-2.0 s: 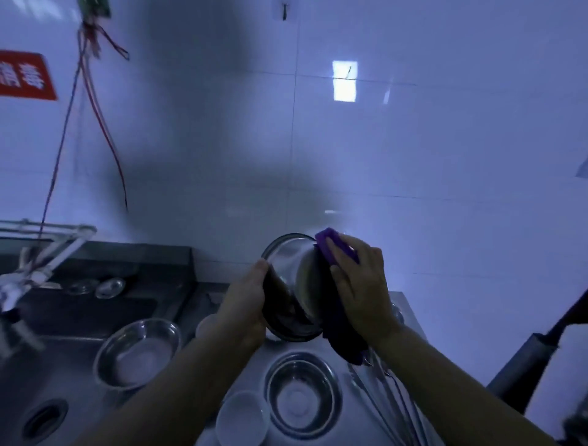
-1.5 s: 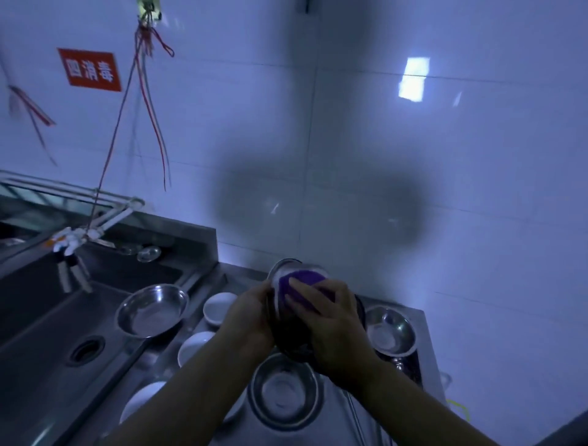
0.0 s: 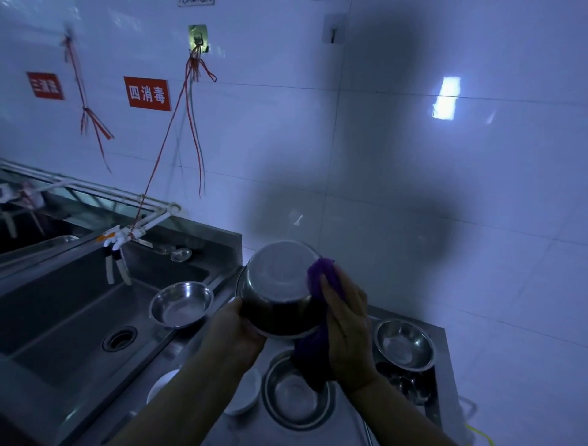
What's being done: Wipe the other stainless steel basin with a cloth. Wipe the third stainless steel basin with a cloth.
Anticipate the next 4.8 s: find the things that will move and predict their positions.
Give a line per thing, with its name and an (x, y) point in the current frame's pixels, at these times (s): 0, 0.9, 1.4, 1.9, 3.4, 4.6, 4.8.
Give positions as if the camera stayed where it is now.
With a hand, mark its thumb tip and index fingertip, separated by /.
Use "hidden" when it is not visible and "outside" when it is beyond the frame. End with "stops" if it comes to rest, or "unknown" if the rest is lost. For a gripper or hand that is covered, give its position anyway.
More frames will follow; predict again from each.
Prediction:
purple cloth: (319, 317) (243, 335) (255, 332) (264, 329) outside outside (391, 429)
stainless steel basin: (283, 289) (198, 311) (185, 301) (177, 295) hidden (177, 303) (177, 303)
stainless steel basin: (404, 345) (404, 345) (404, 345) (404, 345) (405, 344) (363, 371) (352, 363)
left hand: (254, 296)/(267, 284) (177, 296)/(182, 297) unknown
right hand: (328, 294)/(325, 271) (247, 297)/(237, 284) unknown

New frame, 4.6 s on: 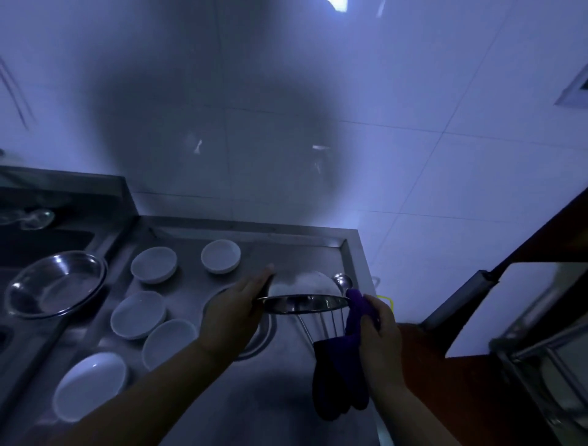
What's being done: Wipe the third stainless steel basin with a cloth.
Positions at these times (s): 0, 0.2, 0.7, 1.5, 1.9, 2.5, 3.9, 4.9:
purple cloth: (342, 359) (340, 345) (255, 290) (272, 275) (279, 276) (282, 272) (266, 275) (259, 248)
stainless steel basin: (303, 296) (293, 294) (285, 252) (294, 231) (291, 237) (297, 242) (287, 237) (277, 265)
left hand: (262, 302)/(271, 269) (244, 302)/(249, 266) (233, 285)/(246, 274) (236, 257)/(253, 249) (226, 236)/(242, 229) (227, 258)/(246, 254) (222, 256)/(240, 242) (216, 271)/(248, 237)
right hand: (364, 317)/(360, 296) (365, 312)/(378, 301) (243, 347)/(239, 291) (263, 305)/(252, 280) (293, 297)/(281, 286) (304, 289)/(287, 281) (282, 294)/(267, 278) (285, 280)/(254, 240)

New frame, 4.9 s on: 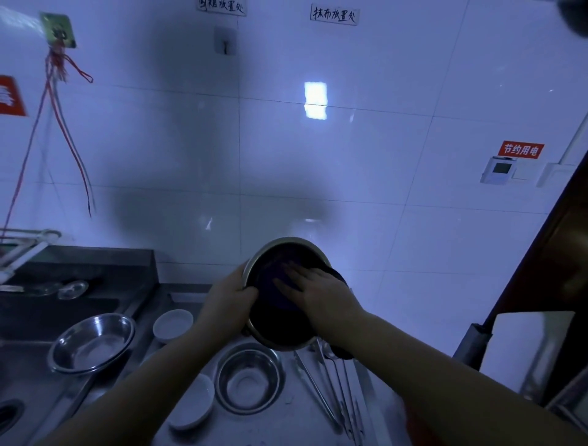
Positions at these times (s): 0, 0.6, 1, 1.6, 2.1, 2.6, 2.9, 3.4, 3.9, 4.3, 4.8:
purple cloth: (276, 283) (289, 308) (312, 322) (312, 264) (314, 255) (329, 277) (301, 253) (312, 250) (293, 277) (327, 265) (337, 307)
stainless steel basin: (288, 292) (278, 309) (286, 303) (293, 300) (295, 286) (292, 282) (290, 279) (286, 281) (287, 266) (293, 266) (297, 270)
left hand: (252, 293)/(274, 267) (253, 292)/(266, 286) (265, 296)/(264, 260) (276, 284)/(283, 290) (266, 256)/(283, 266) (258, 265)/(274, 271) (257, 260)/(273, 267) (259, 262)/(280, 265) (263, 262)/(292, 263) (274, 266)/(295, 261) (262, 257)/(281, 255)
right hand: (294, 305)/(273, 277) (311, 322)/(285, 315) (319, 335)/(311, 331) (303, 283)/(312, 257) (312, 252)/(308, 244) (331, 278)/(332, 256) (297, 272)/(294, 249) (312, 256)/(309, 238) (286, 302)/(275, 287) (311, 277)/(307, 268) (349, 288)/(339, 280)

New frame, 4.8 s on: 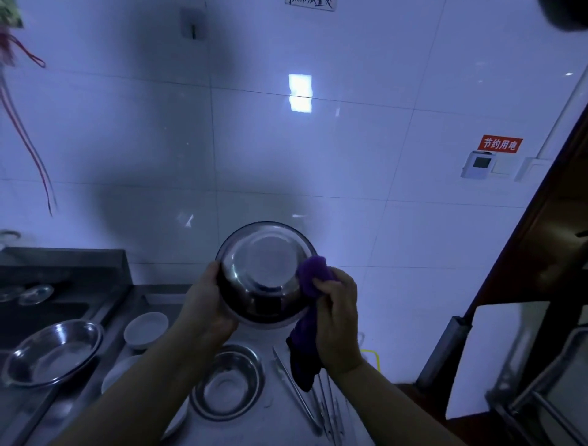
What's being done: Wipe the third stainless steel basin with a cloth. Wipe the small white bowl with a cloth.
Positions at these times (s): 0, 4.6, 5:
purple cloth: (309, 313) (229, 380) (269, 381)
stainless steel basin: (267, 273) (57, 350) (57, 350)
small white bowl: (177, 417) (169, 410) (198, 410)
left hand: (229, 260)/(250, 257) (145, 405)/(151, 401) (181, 408)/(173, 396)
right hand: (322, 292)/(311, 284) (233, 366)/(231, 349) (270, 364)/(264, 347)

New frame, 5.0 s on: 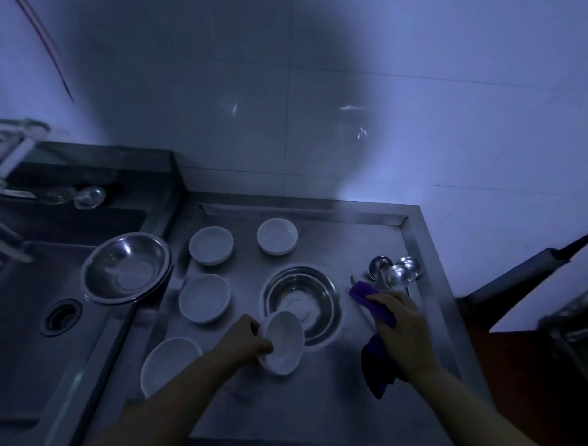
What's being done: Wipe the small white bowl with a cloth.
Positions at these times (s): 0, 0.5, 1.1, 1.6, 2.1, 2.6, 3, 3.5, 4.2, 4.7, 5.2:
purple cloth: (376, 340) (451, 367) (466, 310) (470, 307) (479, 304) (489, 276) (485, 245) (463, 270) (456, 226) (405, 288) (457, 340)
small white bowl: (282, 342) (369, 332) (455, 276) (472, 281) (490, 276) (516, 237) (502, 210) (489, 253) (447, 259) (396, 295) (384, 276)
left hand: (271, 349)/(260, 334) (370, 349)/(356, 310) (421, 267)/(436, 270) (471, 253)/(469, 261) (486, 252)/(509, 237) (480, 222)/(521, 201) (476, 229)/(486, 195) (476, 240)/(510, 212) (442, 241)/(457, 206) (395, 259)/(429, 250) (375, 282)/(385, 261)
right hand: (375, 318)/(369, 300) (450, 340)/(441, 315) (440, 348)/(430, 311) (471, 315)/(465, 314) (483, 313)/(475, 308) (470, 292)/(479, 277) (476, 264)/(468, 244) (468, 284)/(458, 273) (430, 289)/(414, 237) (419, 302)/(394, 300) (414, 303)/(390, 272)

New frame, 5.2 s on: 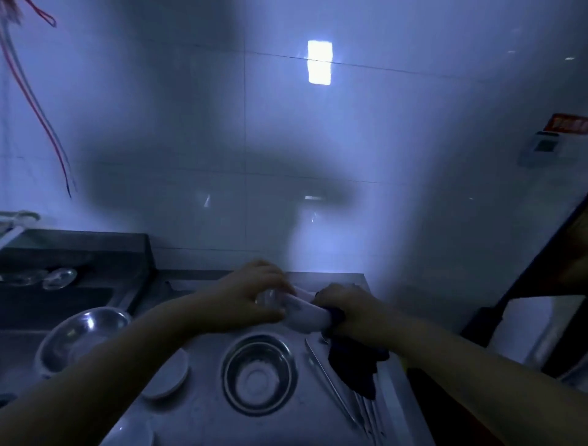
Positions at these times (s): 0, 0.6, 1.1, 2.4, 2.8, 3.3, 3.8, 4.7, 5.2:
purple cloth: (354, 357) (314, 245) (322, 302) (300, 246) (323, 295) (332, 294) (309, 315) (214, 367) hidden
small white bowl: (297, 310) (301, 286) (302, 277) (282, 263) (294, 266) (304, 267) (275, 299) (70, 318) hidden
left hand: (285, 310)/(293, 296) (297, 286)/(305, 280) (286, 277)/(299, 265) (287, 264)/(292, 258) (277, 264)/(291, 254) (284, 270)/(300, 261) (256, 294)/(271, 289) (66, 324)/(53, 341) unknown
right hand: (324, 333)/(305, 310) (320, 262)/(311, 240) (337, 242)/(321, 236) (299, 258)/(297, 237) (338, 276)/(335, 247) (348, 273)/(346, 244) (297, 254)/(274, 253) (215, 320)/(199, 329) unknown

